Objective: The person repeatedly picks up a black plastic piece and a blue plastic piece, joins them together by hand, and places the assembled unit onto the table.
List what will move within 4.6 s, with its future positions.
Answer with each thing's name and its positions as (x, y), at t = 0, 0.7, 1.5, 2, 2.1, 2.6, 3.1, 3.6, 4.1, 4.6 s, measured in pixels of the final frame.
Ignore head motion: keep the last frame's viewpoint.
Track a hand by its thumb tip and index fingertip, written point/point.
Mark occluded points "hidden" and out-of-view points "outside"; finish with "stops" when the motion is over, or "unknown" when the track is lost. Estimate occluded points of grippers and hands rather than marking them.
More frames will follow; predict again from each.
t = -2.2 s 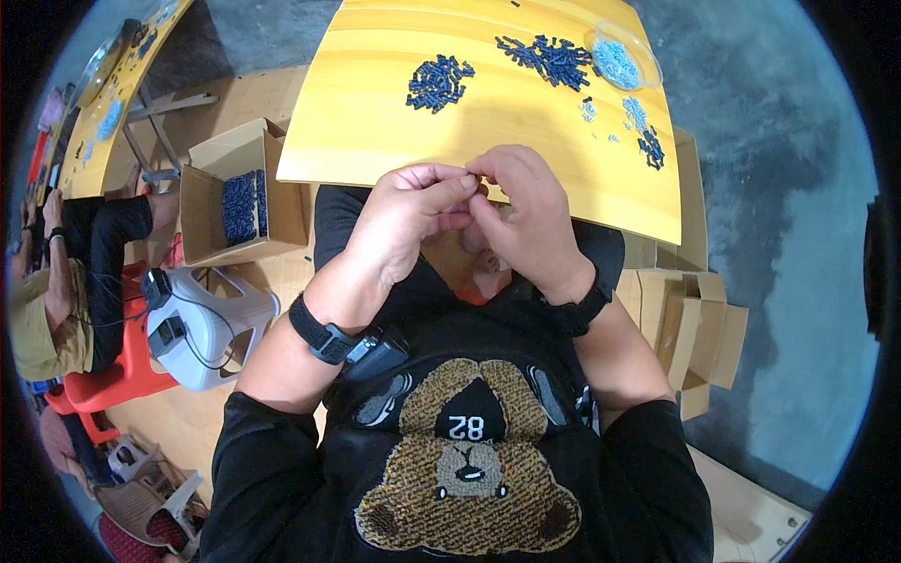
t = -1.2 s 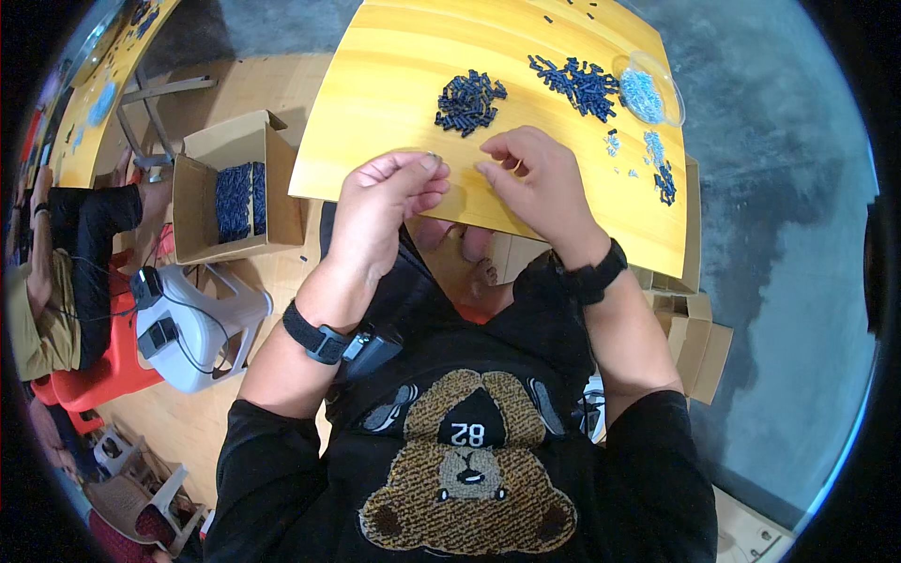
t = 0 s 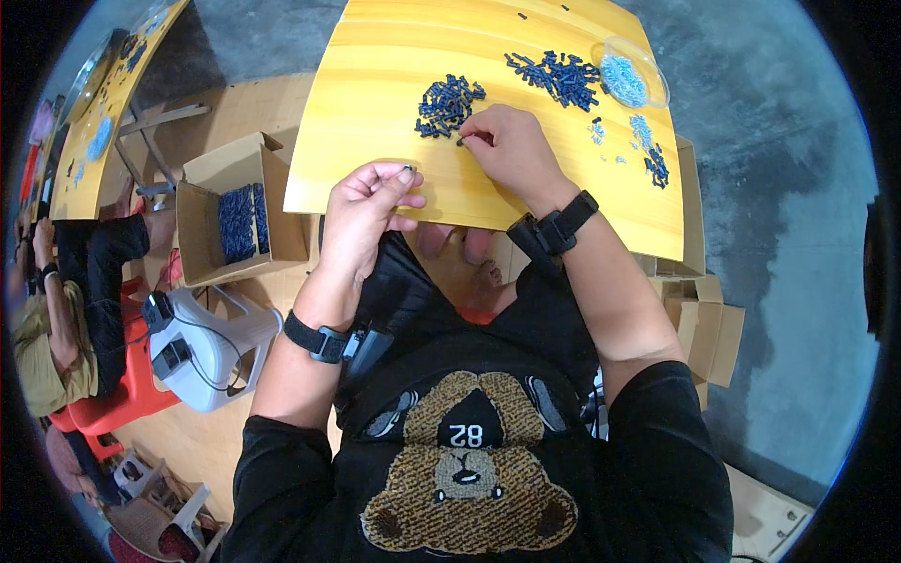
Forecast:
small black plastic piece: (410, 169) (411, 170) (475, 210) (495, 223) (495, 223) (501, 242) (500, 249) (511, 230) (502, 218) (506, 237)
small black plastic piece: (460, 142) (454, 150) (490, 209) (506, 227) (507, 228) (512, 248) (511, 255) (516, 226) (505, 212) (510, 234)
left hand: (404, 171)/(411, 173) (406, 173)/(413, 172) (468, 220)/(472, 208) (490, 234)/(493, 219) (491, 235)/(494, 219) (497, 246)/(498, 240) (500, 253)/(501, 251) (500, 235)/(501, 234) (489, 225)/(500, 225) (496, 237)/(512, 232)
right hand: (474, 136)/(469, 135) (467, 153)/(468, 150) (507, 214)/(501, 204) (528, 229)/(525, 221) (528, 233)/(526, 224) (530, 251)/(528, 245) (531, 261)/(531, 255) (524, 245)/(518, 227) (497, 256)/(508, 199) (500, 260)/(511, 217)

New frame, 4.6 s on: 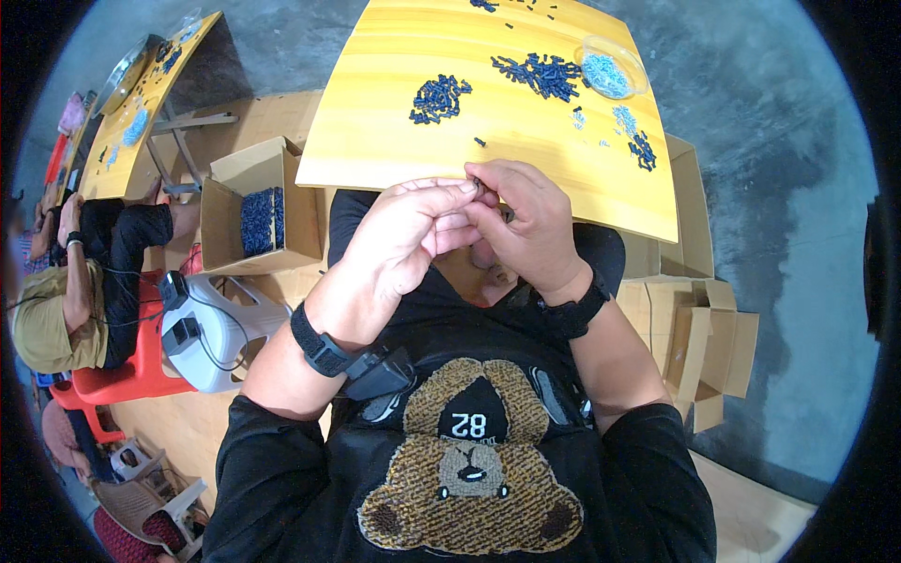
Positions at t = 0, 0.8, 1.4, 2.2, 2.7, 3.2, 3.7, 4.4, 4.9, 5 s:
small black plastic piece: (476, 186) (471, 209) hidden hidden hidden hidden hidden hidden hidden hidden
small black plastic piece: (479, 183) (474, 208) hidden hidden hidden hidden hidden hidden hidden hidden
left hand: (465, 185)/(482, 183) (466, 208)/(476, 209) (471, 202)/(478, 201) (472, 196)/(479, 192) (337, 222)/(347, 225) (225, 168)/(234, 167) (423, 120)/(429, 114) (413, 126)/(420, 118) (394, 122)/(398, 112) (384, 119)/(389, 111)
right hand: (472, 209)/(479, 167) (475, 220)/(490, 216) (476, 220)/(487, 217) (476, 212)/(485, 208) (490, 212)/(500, 210) (491, 201)/(501, 200) (484, 212)/(494, 209) (475, 122)/(477, 120) (468, 116)/(470, 116) (471, 115)/(472, 116)

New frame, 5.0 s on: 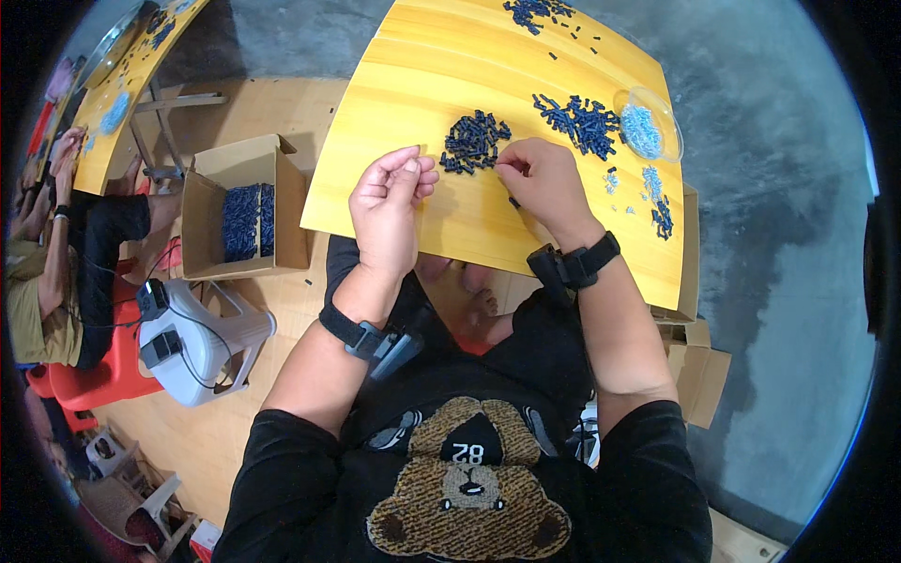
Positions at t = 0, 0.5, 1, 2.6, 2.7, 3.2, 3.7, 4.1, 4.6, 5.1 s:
black plastic sleeve: hidden hidden hidden hidden hidden hidden (536, 118) (528, 178) (514, 214) (496, 257)
right hand: (506, 166)/(505, 165) (522, 207)/(528, 203) (522, 219)/(527, 211) (547, 109)/(554, 92) (551, 108)/(553, 104) (549, 112)/(548, 113) (545, 119)/(544, 119) (536, 184)/(538, 183) (505, 256)/(506, 246) (508, 271)/(511, 257)

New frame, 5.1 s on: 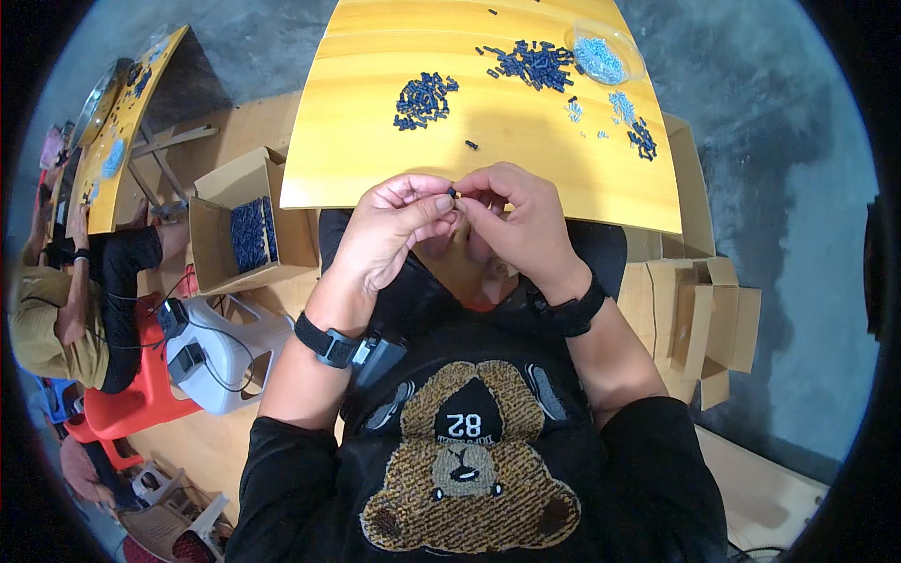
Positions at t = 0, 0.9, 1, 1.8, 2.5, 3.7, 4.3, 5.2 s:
black plastic sleeve: (453, 193) (462, 199) (462, 198) (460, 204) (458, 205) (440, 190) (425, 185) (427, 185)
left hand: (443, 196)/(447, 185) (448, 198)/(457, 196) (451, 199)/(459, 196) (448, 191)/(454, 198) (447, 205)/(455, 213) (431, 192)/(441, 192) (416, 183)/(428, 188) (418, 186)/(428, 190)
right hand: (467, 203)/(467, 189) (469, 217)/(472, 194) (470, 216)/(471, 194) (470, 216)/(469, 203) (472, 208)/(472, 203) (482, 146)/(486, 138) (535, 153)/(534, 148) (588, 135)/(586, 138)

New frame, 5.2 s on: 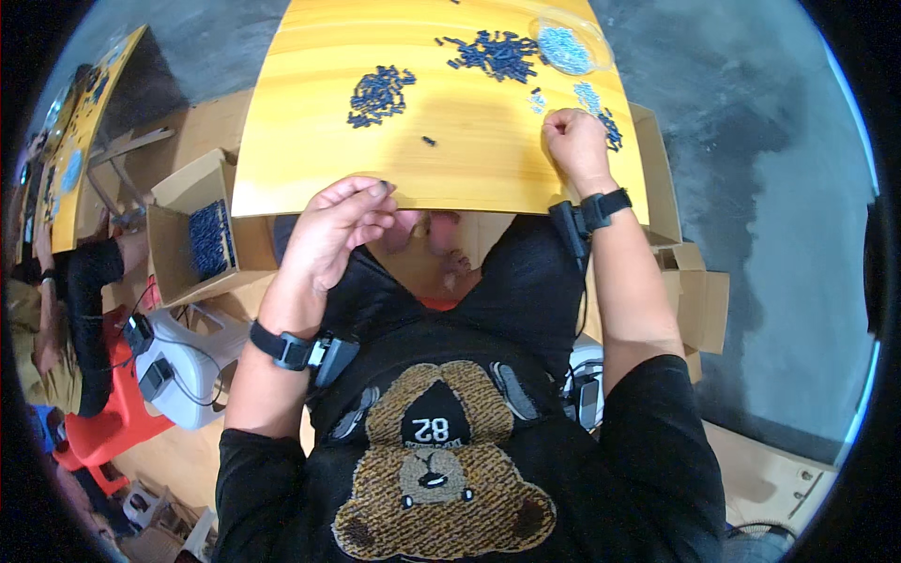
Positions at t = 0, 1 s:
black plastic sleeve: (384, 184) (442, 211)
left hand: (376, 186)/(386, 189) (438, 220)/(441, 215)
right hand: (553, 126)/(551, 130) (464, 211)/(458, 196)

